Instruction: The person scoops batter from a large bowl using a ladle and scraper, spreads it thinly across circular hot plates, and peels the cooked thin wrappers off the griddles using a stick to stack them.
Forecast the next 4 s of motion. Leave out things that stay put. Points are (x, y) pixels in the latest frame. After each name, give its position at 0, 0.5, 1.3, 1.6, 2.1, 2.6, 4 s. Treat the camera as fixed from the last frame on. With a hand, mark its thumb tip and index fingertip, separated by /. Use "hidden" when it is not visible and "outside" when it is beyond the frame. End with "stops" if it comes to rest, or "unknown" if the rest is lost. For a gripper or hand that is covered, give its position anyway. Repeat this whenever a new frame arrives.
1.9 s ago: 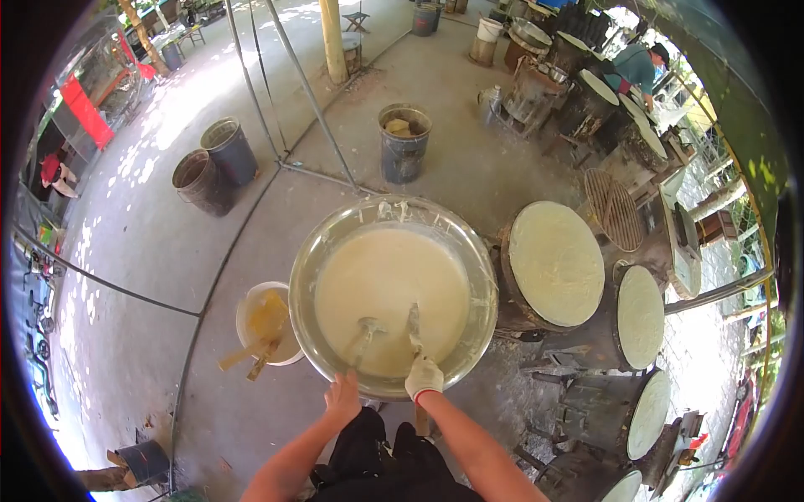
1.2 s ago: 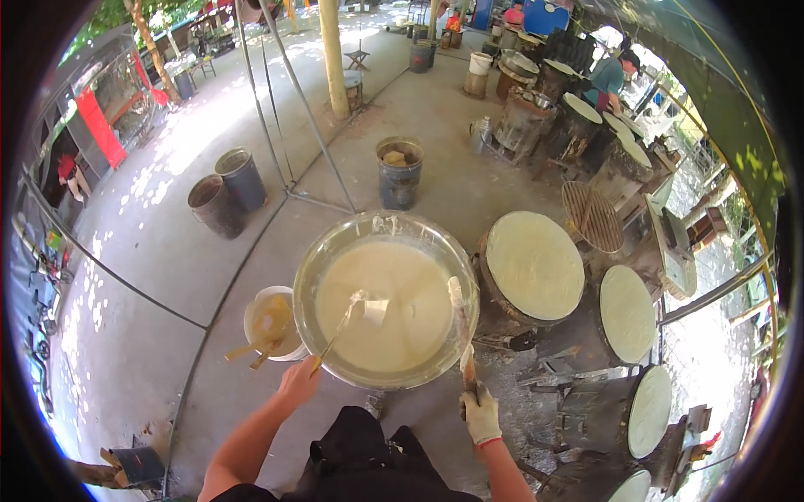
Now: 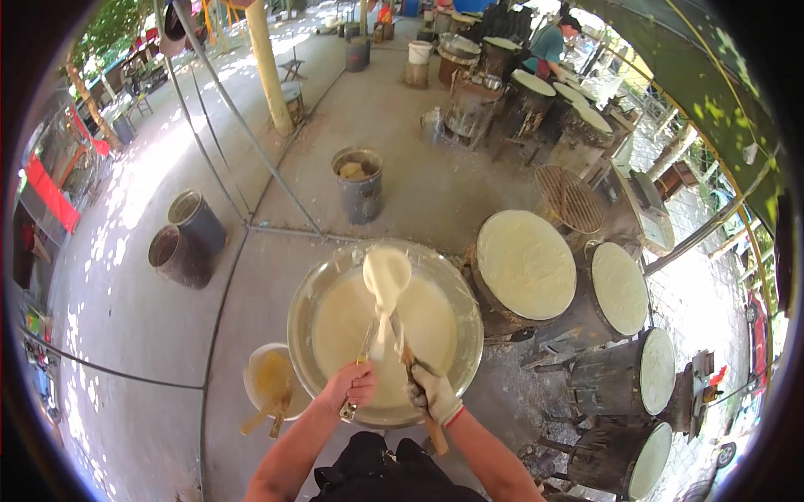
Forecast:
long-handled metal ladle: (374, 320) (403, 319) outside hidden outside outside outside
long flat wooden spreader stick: (410, 364) (472, 351) outside outside outside outside outside
left hand: (370, 364)/(356, 378) (381, 376)/(368, 383) outside outside outside outside outside
right hand: (417, 367)/(407, 368) (472, 392)/(464, 386) outside outside outside outside outside

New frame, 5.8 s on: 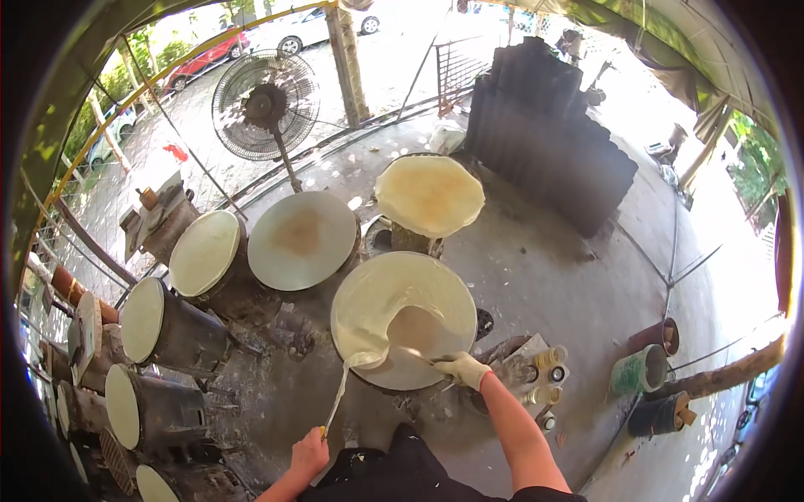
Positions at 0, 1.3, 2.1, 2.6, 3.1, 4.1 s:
long-handled metal ladle: (342, 390) (227, 404) (314, 434) (319, 416) (309, 407) (353, 375)
long flat wooden spreader stick: (430, 359) (367, 385) (445, 376) (467, 352) (437, 363) (453, 385)
left hand: (326, 441)/(319, 435) (224, 441)/(231, 442) (313, 480)/(325, 478) (315, 466)/(323, 463) (307, 452)/(311, 447) (358, 418)/(354, 417)
right hand: (438, 362)/(435, 360) (370, 408)/(374, 403) (444, 403)/(447, 402) (464, 376)/(467, 370) (439, 374)/(440, 366) (448, 403)/(445, 397)

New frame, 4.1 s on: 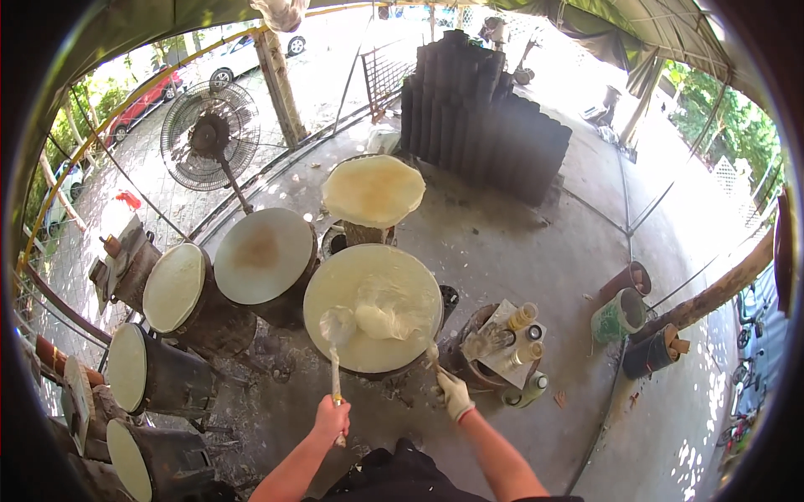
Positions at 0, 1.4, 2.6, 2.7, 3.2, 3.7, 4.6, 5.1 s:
long-handled metal ladle: (335, 364) (269, 240) (231, 241) (230, 240) (213, 255) (195, 250) (156, 295) (158, 308)
long flat wooden spreader stick: (433, 358) (307, 269) (291, 259) (285, 263) (271, 252) (273, 239) (271, 266) (280, 265)
left hand: (351, 405)/(346, 406) (264, 272)/(261, 273) (213, 264)/(219, 248) (209, 266)/(217, 250) (192, 285)/(199, 269) (186, 285)/(185, 276) (170, 323)/(169, 321) (171, 341)/(171, 337)
right hand: (433, 375)/(429, 372) (302, 284)/(310, 278) (282, 262)/(290, 261) (280, 262)/(288, 259) (273, 260)/(278, 259) (277, 245)/(281, 245) (278, 257)/(283, 264) (287, 258)/(292, 264)

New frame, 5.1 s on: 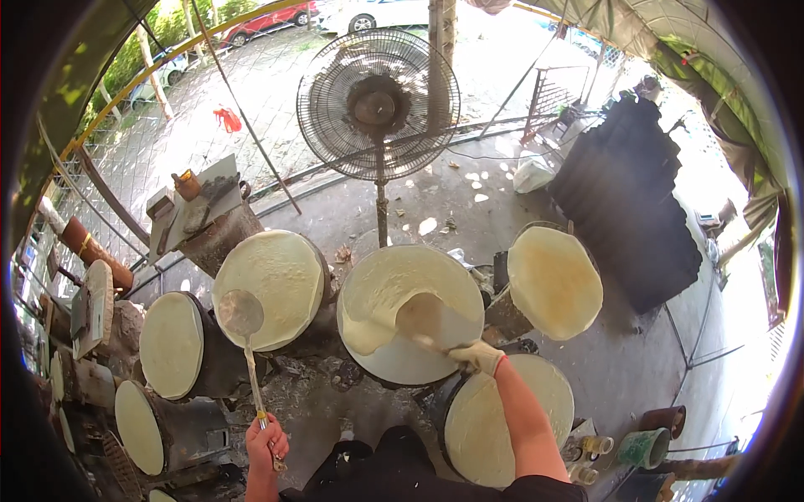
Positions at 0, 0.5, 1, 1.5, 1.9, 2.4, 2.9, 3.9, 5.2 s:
long-handled metal ladle: (251, 366) (227, 370) (191, 383) (216, 391) (253, 406) (289, 397) (279, 384) (325, 405) (341, 398)
long flat wooden spreader stick: (437, 348) (418, 383) (336, 386) (384, 400) (417, 402) (405, 405) (456, 343) (438, 338) (416, 378)
left hand: (271, 424)/(272, 418) (230, 425)/(234, 419) (195, 430)/(201, 427) (212, 439)/(219, 438) (255, 458)/(260, 453) (288, 457)/(292, 447) (272, 444)/(276, 439) (314, 449)/(317, 446) (332, 436)/(334, 436)
right hand: (452, 347)/(451, 351) (411, 407)/(410, 401) (330, 391)/(333, 390) (373, 402)/(372, 403) (407, 416)/(403, 416) (411, 427)/(413, 422) (454, 353)/(461, 349) (441, 357)/(444, 354) (422, 392)/(423, 382)

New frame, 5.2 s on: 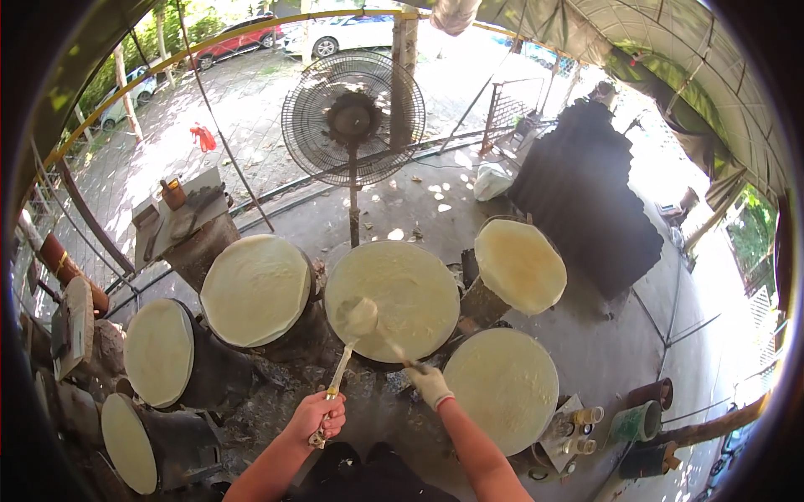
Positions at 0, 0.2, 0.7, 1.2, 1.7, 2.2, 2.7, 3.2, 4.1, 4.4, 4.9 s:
long-handled metal ladle: (343, 363) (313, 389) (187, 405) (134, 438) (126, 395) (147, 360) (175, 364) (243, 346) (208, 465) outside outside
long flat wooden spreader stick: (404, 356) (433, 339) (263, 341) (177, 317) (264, 262) (301, 273) (374, 215) (524, 232) (284, 368) (230, 489) outside
thin round pale wrapper: (158, 353) (158, 353) (158, 353) (152, 354) (203, 290) (245, 285) (290, 261) (534, 215) (509, 259) stops
thin round pale wrapper: (256, 290) (256, 290) (256, 290) (256, 290) (256, 290) (261, 294) (304, 269) (534, 223) (509, 259) stops
left hand: (338, 402)/(339, 402) (313, 422)/(315, 424) (202, 437)/(205, 436) (151, 460)/(152, 457) (136, 420)/(139, 424) (152, 390)/(152, 393) (183, 396)/(185, 393) (242, 382)/(242, 393) (238, 496)/(243, 490) outside outside
right hand: (412, 369)/(411, 360) (432, 352)/(432, 345) (266, 367)/(269, 364) (177, 325)/(187, 324) (252, 280)/(258, 283) (295, 286)/(308, 287) (359, 235)/(357, 234) (507, 224)/(512, 227) (305, 382)/(291, 366) (246, 492)/(240, 488) outside

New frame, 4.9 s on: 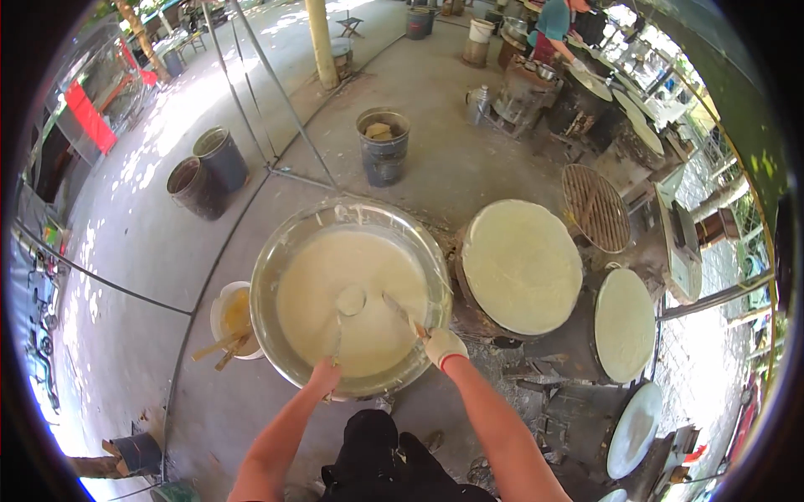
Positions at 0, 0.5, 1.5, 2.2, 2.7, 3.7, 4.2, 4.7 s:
long-handled metal ladle: (339, 333) (367, 310) (578, 464) outside outside (627, 493) (627, 487) (640, 478)
long flat wooden spreader stick: (418, 329) (401, 343) (554, 496) outside outside outside outside outside
left hand: (338, 368)/(337, 363) (368, 342)/(358, 350) (556, 479)/(548, 482) outside outside (630, 470)/(632, 477) (628, 467)/(631, 471) (620, 488)/(619, 485)
right hand: (425, 334)/(432, 329) (406, 343)/(399, 345) outside outside outside outside outside outside

